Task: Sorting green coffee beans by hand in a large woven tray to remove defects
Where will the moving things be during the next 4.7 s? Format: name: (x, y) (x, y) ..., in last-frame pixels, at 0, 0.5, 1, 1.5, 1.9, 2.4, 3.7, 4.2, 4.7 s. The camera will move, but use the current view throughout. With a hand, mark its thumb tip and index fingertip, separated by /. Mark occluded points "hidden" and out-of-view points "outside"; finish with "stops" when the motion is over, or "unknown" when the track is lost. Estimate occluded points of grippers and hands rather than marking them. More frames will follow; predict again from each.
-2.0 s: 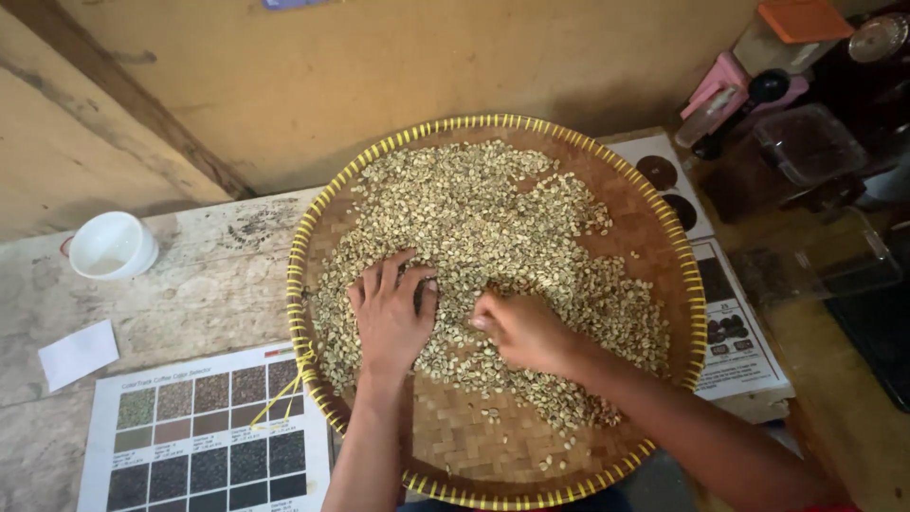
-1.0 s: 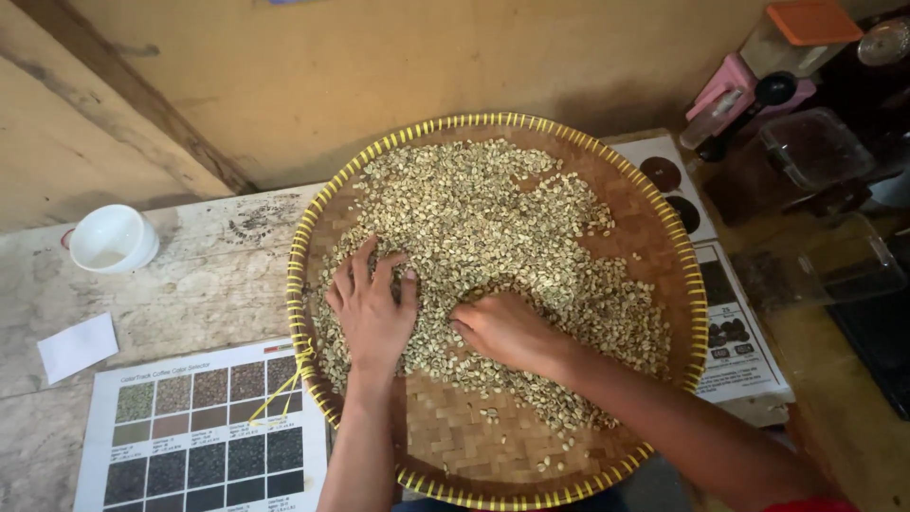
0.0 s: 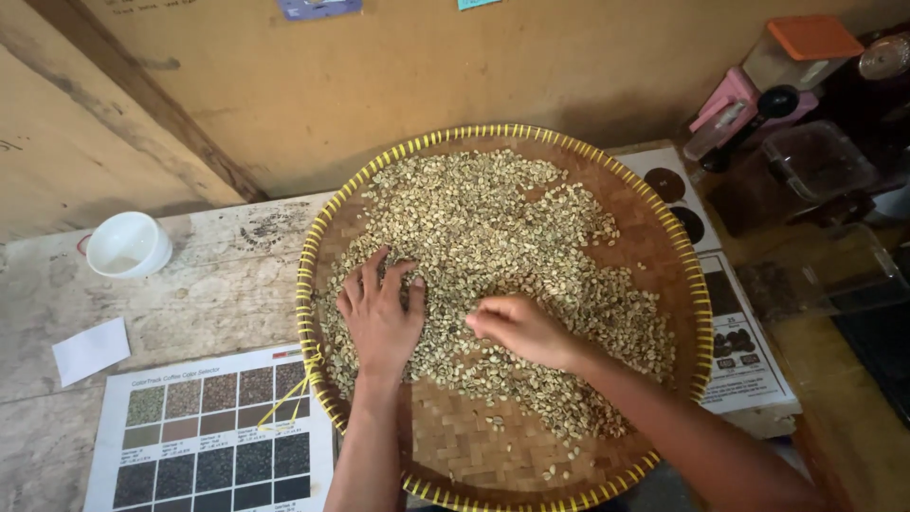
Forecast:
left hand: (418, 282)/(411, 268) (416, 279)/(410, 266) (417, 279)/(411, 266) (418, 280)/(412, 266) (419, 282)/(413, 268) (416, 279)/(410, 266) (405, 278)/(397, 265) (458, 290)/(456, 272) (443, 292)/(446, 273)
right hand: (478, 316)/(487, 339) (491, 310)/(486, 330) (474, 323)/(472, 330) (465, 337)/(457, 335) (480, 301)/(478, 308) (494, 325)/(498, 337) (508, 290)/(500, 308) (495, 316)/(483, 297) (529, 346)/(518, 343)

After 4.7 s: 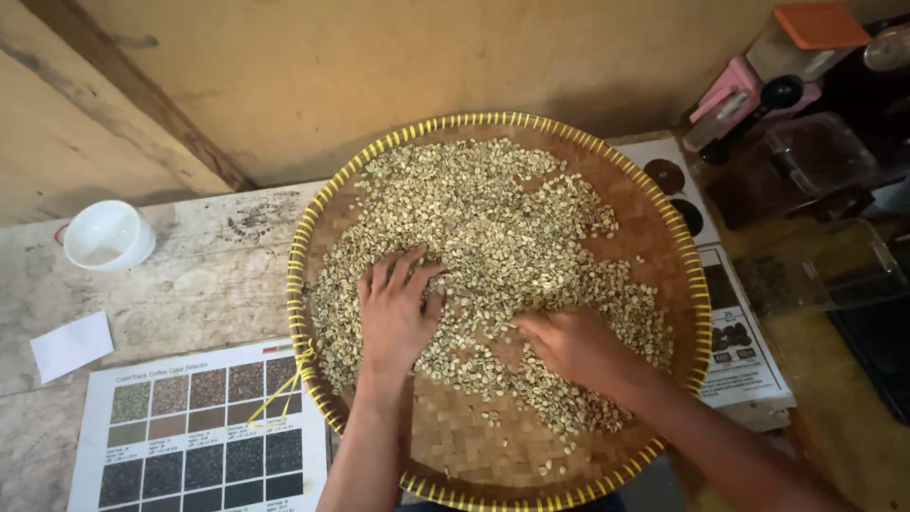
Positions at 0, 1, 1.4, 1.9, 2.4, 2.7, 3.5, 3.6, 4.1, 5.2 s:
left hand: (438, 285)/(441, 265) (459, 290)/(447, 267) (459, 292)/(441, 267) (435, 306)/(400, 279) (424, 301)/(393, 279) (485, 313)/(471, 281) (490, 305)/(490, 271) (489, 304)/(489, 270) (486, 304)/(486, 270) (471, 292)/(472, 259)
right hand: (526, 340)/(514, 337) (508, 265)/(499, 251) (522, 263)/(514, 251) (519, 259)/(509, 251) (517, 259)/(507, 255) (521, 256)/(512, 250) (507, 335)/(493, 332) (505, 335)/(491, 334) (503, 333)/(495, 336) (825, 234)/(806, 222)

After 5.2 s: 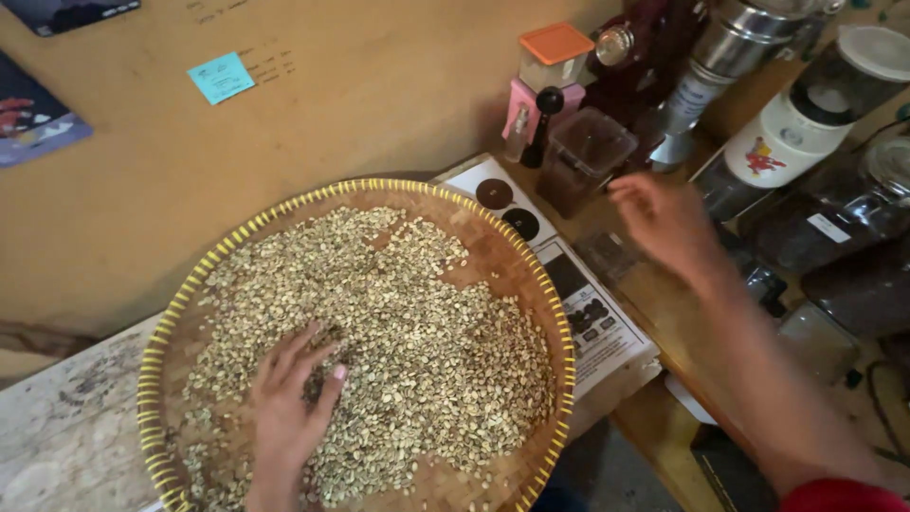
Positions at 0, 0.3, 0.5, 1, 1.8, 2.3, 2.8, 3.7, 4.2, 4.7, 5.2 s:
pile of green coffee beans: (373, 348) (373, 345) (376, 339) (375, 323) (360, 337) (370, 337) (372, 340) (371, 340) (370, 341) (384, 331) (398, 315)
left hand: (343, 374)/(335, 341) (289, 361)/(292, 348) (252, 368)/(260, 351) (182, 394)/(194, 367) (430, 381)/(418, 340) (346, 359)/(338, 339) (393, 385)/(388, 355) (405, 385)/(401, 356) (324, 354)/(304, 336) (204, 385)/(220, 370) (73, 481)/(101, 431)
right hand: (617, 208)/(602, 202) (445, 496)/(400, 466) (377, 470)/(351, 443) outside/(298, 505) (420, 313)/(409, 303) (407, 351)/(393, 334) (442, 317)/(430, 321) (422, 315)/(411, 319) (418, 314)/(409, 315) outside (230, 449)/(198, 409)

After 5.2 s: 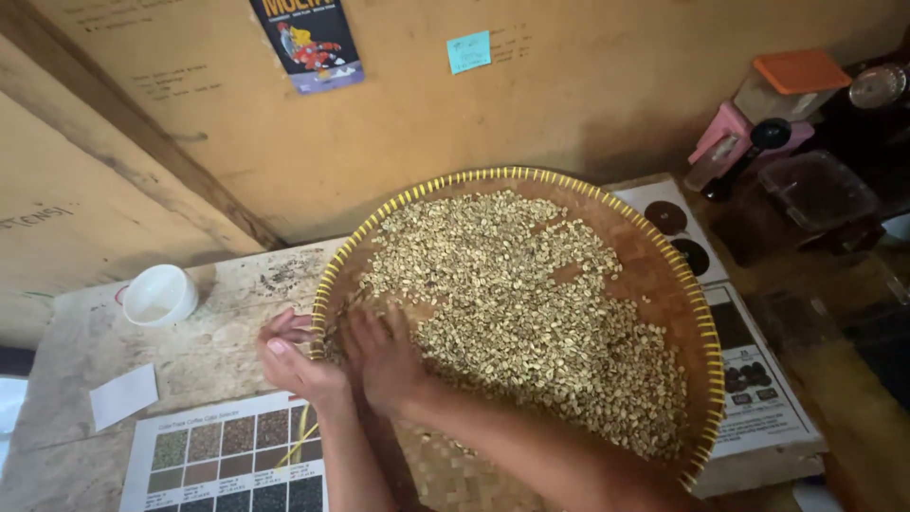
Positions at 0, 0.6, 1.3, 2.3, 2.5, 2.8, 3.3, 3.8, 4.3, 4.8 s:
pile of green coffee beans: (519, 306) (509, 323) (516, 319) (524, 308) (532, 309) (528, 317) (521, 320) (519, 328) (517, 315) (516, 323)
left hand: (271, 344)/(291, 314) (313, 321)/(331, 300) (478, 320)/(473, 298) (318, 324)/(332, 308) (253, 379)/(261, 356) (244, 380)/(251, 358) (277, 350)/(283, 331) (412, 288)/(395, 264) (546, 364)/(547, 329) (481, 327)/(485, 304)
right hand: (358, 367)/(343, 325) (451, 371)/(460, 364) (522, 293)/(517, 294) (422, 409)/(396, 387) (379, 418)/(339, 361) (348, 389)/(326, 345) (360, 336)/(374, 332) (529, 307)/(521, 302) (550, 281)/(539, 263) (524, 322)/(520, 312)

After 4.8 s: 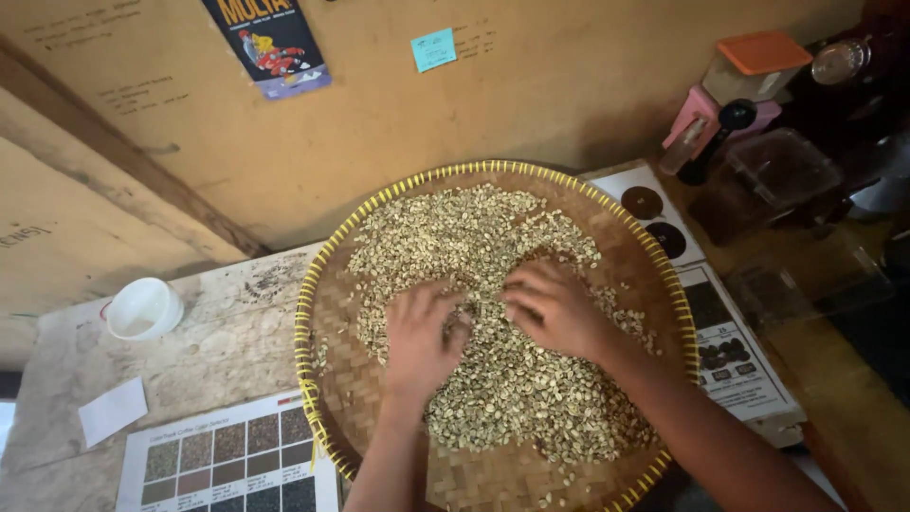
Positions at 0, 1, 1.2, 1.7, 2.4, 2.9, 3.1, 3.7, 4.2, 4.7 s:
pile of green coffee beans: (498, 313) (481, 304) stops
left hand: (464, 318)/(466, 296) (506, 379)/(499, 349) (469, 344)/(477, 331) (471, 328)/(468, 318) (467, 324)/(462, 311) stops
right hand: (506, 312)/(501, 302) (518, 351)/(511, 350) (543, 426)/(533, 425) (558, 450)/(532, 443) (560, 450)/(531, 449) (553, 445)/(546, 447) (558, 436)/(541, 442) (540, 458)/(538, 467) (538, 459)/(539, 458) (533, 456)/(537, 457)

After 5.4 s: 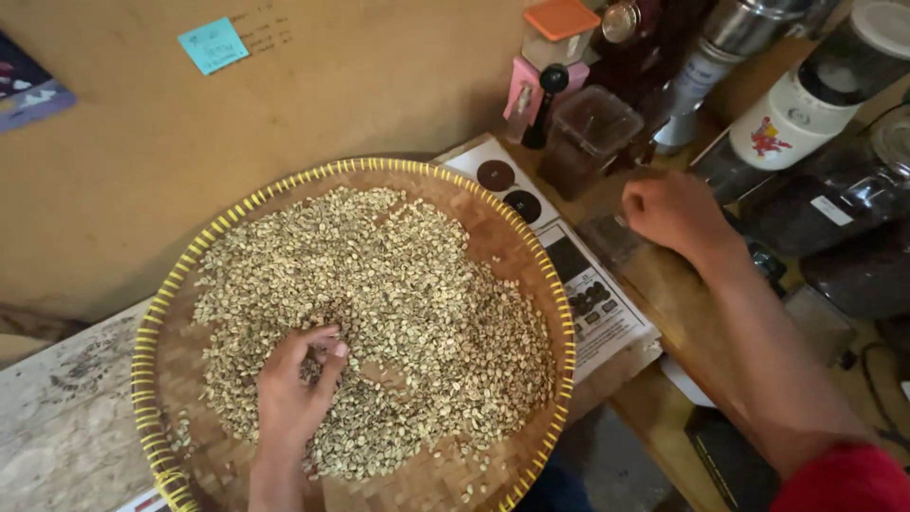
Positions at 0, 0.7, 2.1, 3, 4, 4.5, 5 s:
pile of green coffee beans: (370, 324) (374, 320) (361, 324) (358, 323) (351, 320) stops
left hand: (341, 350)/(334, 331) (279, 345)/(279, 333) (386, 333)/(367, 293) (312, 329)/(309, 312) (289, 323)/(279, 311) (286, 325)/(275, 311) (387, 351)/(386, 328)
right hand: (641, 202)/(637, 217) (386, 473)/(337, 448) (383, 310)/(367, 299) (403, 306)/(397, 296) (483, 440)/(469, 458) (543, 397)/(531, 421) (452, 418)/(436, 436)

